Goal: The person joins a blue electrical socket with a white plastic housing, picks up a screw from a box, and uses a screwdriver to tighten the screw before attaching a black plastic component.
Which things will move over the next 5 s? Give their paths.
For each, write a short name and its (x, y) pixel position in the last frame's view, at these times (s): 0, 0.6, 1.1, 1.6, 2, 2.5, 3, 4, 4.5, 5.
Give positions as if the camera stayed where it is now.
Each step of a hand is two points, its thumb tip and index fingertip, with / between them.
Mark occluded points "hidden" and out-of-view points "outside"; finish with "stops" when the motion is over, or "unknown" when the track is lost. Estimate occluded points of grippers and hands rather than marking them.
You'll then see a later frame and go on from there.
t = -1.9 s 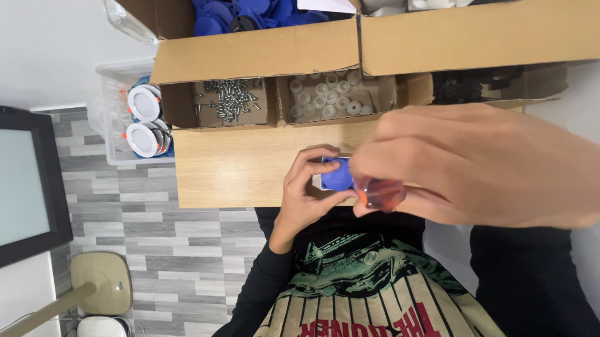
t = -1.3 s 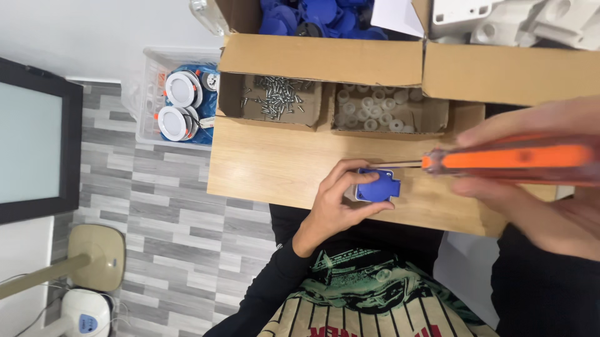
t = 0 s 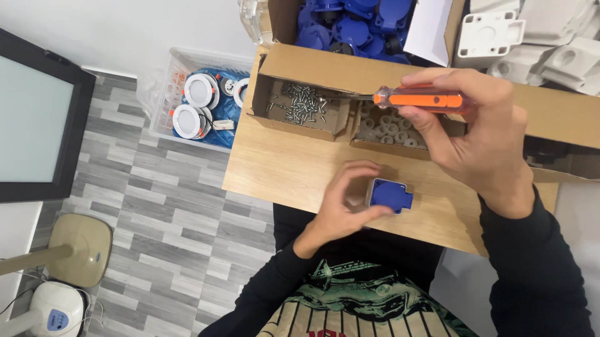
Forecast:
orange-handled screwdriver: (394, 98) (434, 104) (487, 108) (498, 108) (505, 112) (540, 189) (511, 195) (491, 180) (489, 166) (485, 178)
blue socket with white housing: (389, 196) (395, 200) (395, 200) (395, 200) (395, 200) (392, 202) (398, 199) (396, 191) stops
small silver screw: hidden (335, 111) (337, 121) (334, 129) (337, 138) (406, 206) (422, 201) (423, 185) (437, 181) (447, 182)
left hand: (389, 213)/(377, 172) (327, 125)/(311, 105) (337, 125)/(336, 119) (334, 131)/(336, 124) (339, 140)/(340, 133) (399, 224)/(409, 192) (401, 219)/(410, 180) (406, 228)/(396, 176) stops
right hand: (406, 112)/(427, 79) (455, 111)/(496, 78) (547, 109)/outside (583, 103)/outside (589, 106)/(554, 78) outside/(556, 153) (530, 204)/(508, 176) (504, 190)/(471, 166) (481, 183)/(498, 128) (475, 189)/(480, 138)

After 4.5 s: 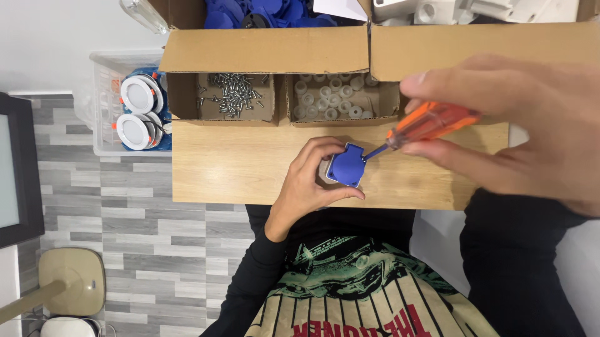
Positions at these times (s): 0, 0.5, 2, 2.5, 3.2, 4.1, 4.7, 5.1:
orange-handled screwdriver: (412, 131) (408, 147) (416, 144) (427, 146) (420, 141) (414, 156) (414, 140) (407, 147)
small silver screw: (363, 158) (369, 159) (369, 155) (367, 153) (371, 153) (373, 154) (378, 155) (382, 156)
right hand: (411, 150)/(411, 86) (403, 159)/(391, 103) (379, 175)/(393, 113) (446, 153)/(407, 90) (445, 150)/(389, 107) (426, 172)/(377, 131) (377, 148)/(402, 112) (388, 180)/(366, 120)

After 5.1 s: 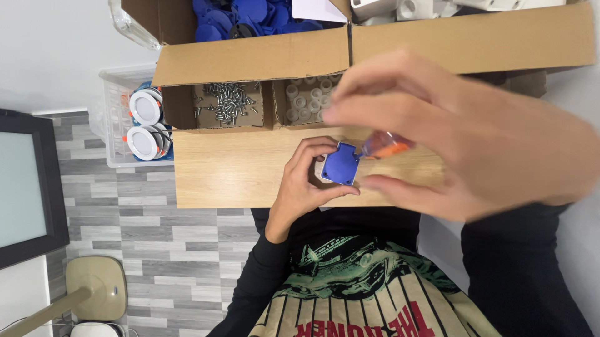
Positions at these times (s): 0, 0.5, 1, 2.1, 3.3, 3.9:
orange-handled screwdriver: (380, 146) (386, 150) (375, 144) (247, 95) (299, 104) (487, 70)
small silver screw: (356, 156) (358, 157) (343, 152) hidden hidden hidden
small silver screw: hidden hidden hidden hidden (185, 151) (244, 125)
left hand: (359, 194)/(336, 150) (359, 195)/(335, 151) (361, 185)/(323, 150) (356, 187)/(318, 152) (226, 152)/(212, 138) (256, 119)/(250, 102)
right hand: (366, 180)/(336, 122) (403, 164)/(380, 151) (365, 167)/(379, 135) (254, 107)/(246, 87) (315, 106)/(345, 60) outside

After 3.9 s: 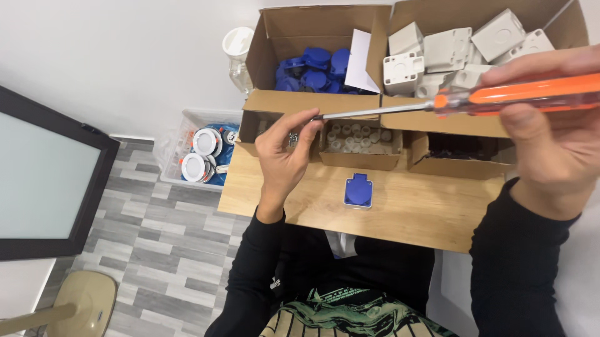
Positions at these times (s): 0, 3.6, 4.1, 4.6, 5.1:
orange-handled screwdriver: (455, 102) hidden hidden (510, 158) (429, 166)
small silver screw: (314, 118) (367, 55) (378, 135) (384, 176) (372, 177)
left hand: (318, 123)/(317, 112) (369, 59)/(364, 51) (361, 87)/(356, 62) (352, 199)/(367, 179) (354, 211)/(371, 191)

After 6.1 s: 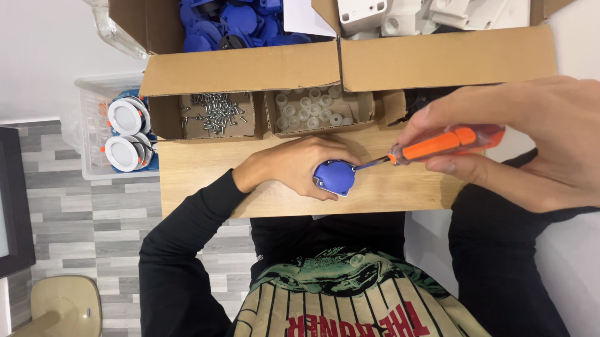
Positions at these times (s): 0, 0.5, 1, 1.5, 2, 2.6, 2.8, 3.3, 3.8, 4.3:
orange-handled screwdriver: (417, 151) (404, 145) (402, 147) (410, 161) (393, 154) (407, 175) (401, 163) (406, 168) (404, 157) (390, 160)
right hand: (438, 161)/(417, 119) (416, 159)/(390, 113) (360, 200)/(392, 117) (427, 169)/(385, 121) (363, 191)/(394, 130) (417, 196)/(387, 150) (382, 175)/(388, 140) (429, 180)/(379, 151) (411, 174)/(390, 122) (378, 185)/(375, 139)

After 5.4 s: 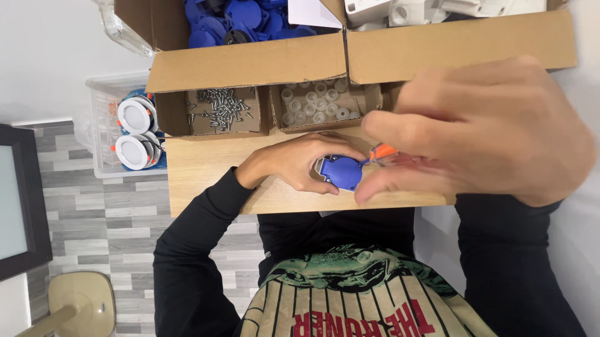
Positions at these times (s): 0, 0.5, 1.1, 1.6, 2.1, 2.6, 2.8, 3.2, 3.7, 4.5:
orange-handled screwdriver: (386, 154) (405, 169) (402, 163) (403, 174) (398, 161) (410, 151) (406, 162) (394, 164) (360, 120) (258, 109)
small silver screw: (361, 164) (362, 165) (366, 164) (364, 165) (361, 167) (358, 164) (354, 166) (346, 170) hidden hidden
right hand: (361, 195)/(374, 132) (411, 193)/(370, 138) (396, 183)/(355, 144) (405, 201)/(373, 153) (384, 185)/(376, 144) (403, 152)/(393, 135) (406, 196)/(411, 164) (389, 202)/(401, 153) (401, 140)/(370, 108) (262, 124)/(255, 100)

